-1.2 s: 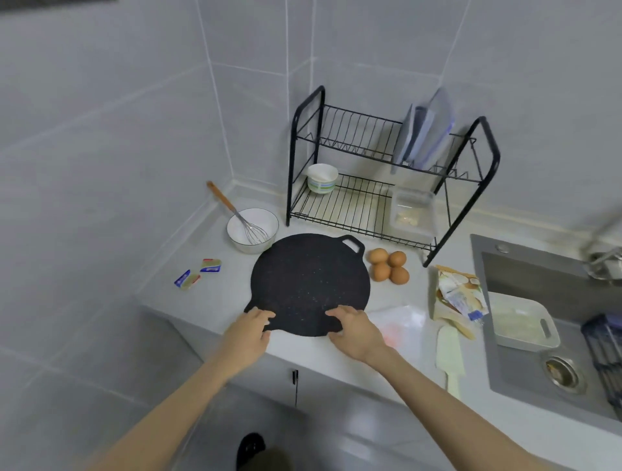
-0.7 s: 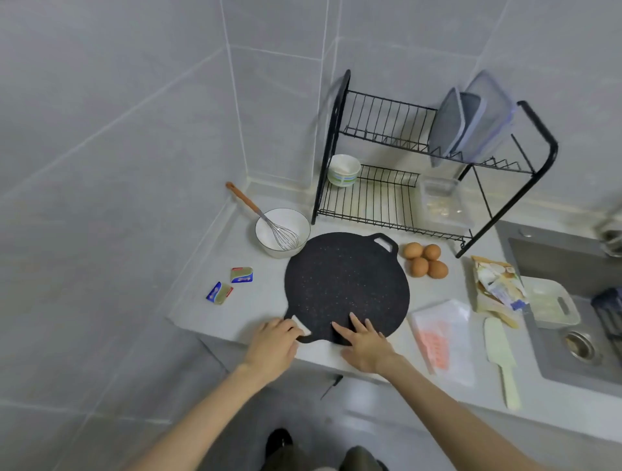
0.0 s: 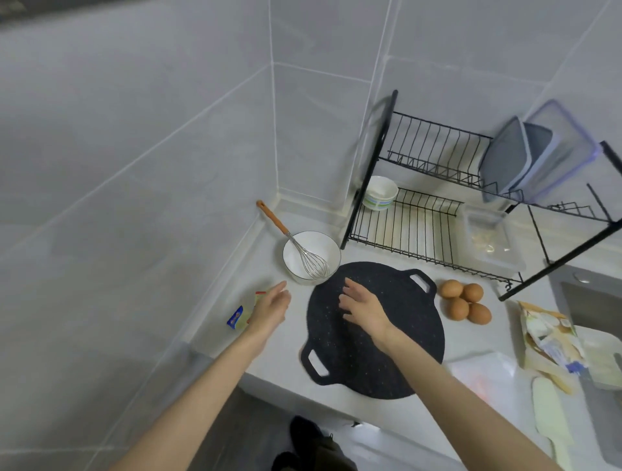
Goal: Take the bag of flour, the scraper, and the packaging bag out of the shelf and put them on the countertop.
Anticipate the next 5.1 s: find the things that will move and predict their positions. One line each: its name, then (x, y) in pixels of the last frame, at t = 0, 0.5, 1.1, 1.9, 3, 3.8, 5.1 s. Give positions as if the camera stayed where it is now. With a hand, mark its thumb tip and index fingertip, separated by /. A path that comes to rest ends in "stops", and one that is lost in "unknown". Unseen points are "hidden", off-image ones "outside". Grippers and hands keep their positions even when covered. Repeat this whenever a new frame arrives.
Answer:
round black griddle pan: (375, 328) (375, 328) (375, 328) (375, 327) (351, 317) (354, 313) (354, 313)
white bowl with whisk: (312, 256) (312, 257) (291, 245) stops
small blue and gold butter packet: (259, 296) (259, 296) (259, 296) (259, 296) (259, 296) (263, 299) (248, 306)
left hand: (287, 292)/(286, 281) (287, 263)/(295, 260) (266, 243)/(272, 235) (334, 343)/(334, 314) (308, 366)/(316, 329) (248, 333)/(240, 304) (254, 325)/(225, 321)
right hand: (341, 298)/(346, 278) (334, 264)/(330, 254) (301, 264)/(307, 263) (366, 327)/(362, 312) (342, 362)/(348, 331) (286, 309)/(261, 288) (256, 302)/(251, 290)

